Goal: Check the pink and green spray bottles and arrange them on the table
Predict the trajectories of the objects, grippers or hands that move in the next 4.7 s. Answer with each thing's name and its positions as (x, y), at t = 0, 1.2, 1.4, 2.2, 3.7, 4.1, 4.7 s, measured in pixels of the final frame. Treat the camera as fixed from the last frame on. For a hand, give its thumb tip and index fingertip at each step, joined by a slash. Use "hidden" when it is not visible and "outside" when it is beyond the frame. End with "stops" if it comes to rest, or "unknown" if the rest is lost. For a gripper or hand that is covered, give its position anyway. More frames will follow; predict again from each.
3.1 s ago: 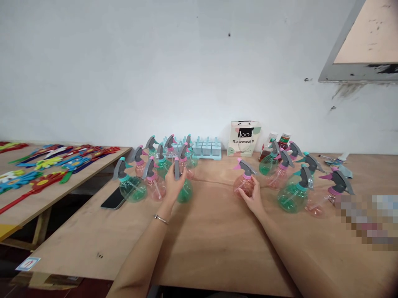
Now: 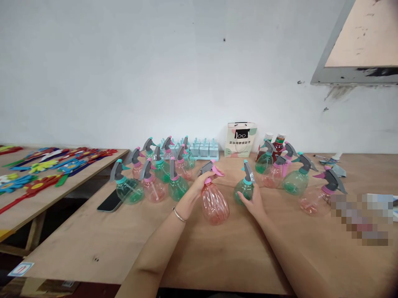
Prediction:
pink spray bottle: (214, 199) (214, 199) (212, 191) (203, 158) stops
green spray bottle with teal collar: (245, 187) (245, 188) (244, 188) (245, 188) (225, 198) (220, 204) (222, 201)
pink spray bottle: (273, 173) (273, 173) (273, 173) (273, 173) (278, 172) (257, 179) (250, 183)
left hand: (218, 172)/(219, 175) (219, 171)/(217, 177) (219, 173)/(218, 170) (212, 163)/(198, 154) (228, 177)/(228, 174) (222, 176)/(226, 173) (219, 172)/(219, 176)
right hand: (239, 192)/(248, 180) (239, 192)/(247, 179) (239, 192)/(247, 180) (239, 192)/(247, 180) (270, 173)/(290, 171) (251, 185)/(261, 174) (244, 191)/(252, 176)

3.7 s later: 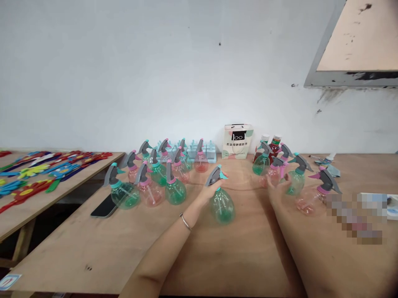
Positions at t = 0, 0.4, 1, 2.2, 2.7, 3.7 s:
green spray bottle with teal collar: (222, 200) (217, 207) (219, 204) (215, 205) (208, 192) (199, 169)
pink spray bottle: (274, 173) (254, 181) (247, 185) stops
left hand: (225, 179)/(225, 176) (219, 178)/(223, 175) (216, 174)/(216, 178) (219, 175)/(218, 185) (216, 172)/(213, 170) (210, 172)/(191, 164)
right hand: (267, 174)/(286, 172) (248, 186)/(258, 175) (241, 192)/(249, 177) stops

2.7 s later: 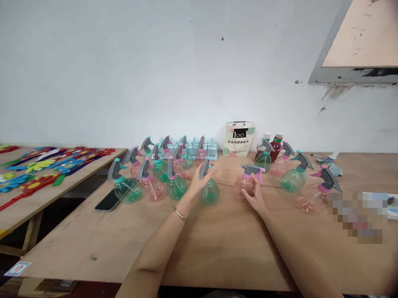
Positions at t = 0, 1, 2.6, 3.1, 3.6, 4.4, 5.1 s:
green spray bottle with teal collar: (209, 188) (201, 166) stops
pink spray bottle: (248, 182) (247, 183) (222, 201) (222, 201) (221, 200) (198, 188) (197, 182)
green spray bottle with teal collar: (264, 158) (264, 158) (263, 157) (255, 165) (245, 178) (244, 180) (242, 185)
left hand: (217, 169)/(215, 167) (211, 169)/(193, 160) (217, 167)/(215, 175) unknown
right hand: (242, 189)/(250, 175) (242, 189)/(249, 175) (256, 160)/(269, 156) (251, 169)/(262, 162) (242, 185)/(251, 174) (241, 187)/(251, 175) (235, 193)/(247, 180)

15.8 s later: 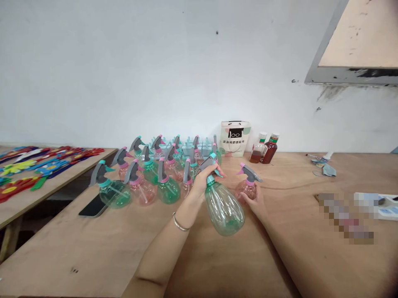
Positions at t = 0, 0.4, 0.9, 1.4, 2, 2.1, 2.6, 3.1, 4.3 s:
green spray bottle with teal collar: (223, 204) (223, 204) (223, 205) (224, 204) (215, 188) stops
right hand: (240, 193)/(249, 181) (241, 193)/(248, 181) (241, 193)/(248, 181) (241, 193)/(249, 181) (241, 193)/(249, 181) (242, 193)/(248, 181) (239, 176)/(238, 170) (262, 158)/(257, 160) (257, 159)/(253, 163)

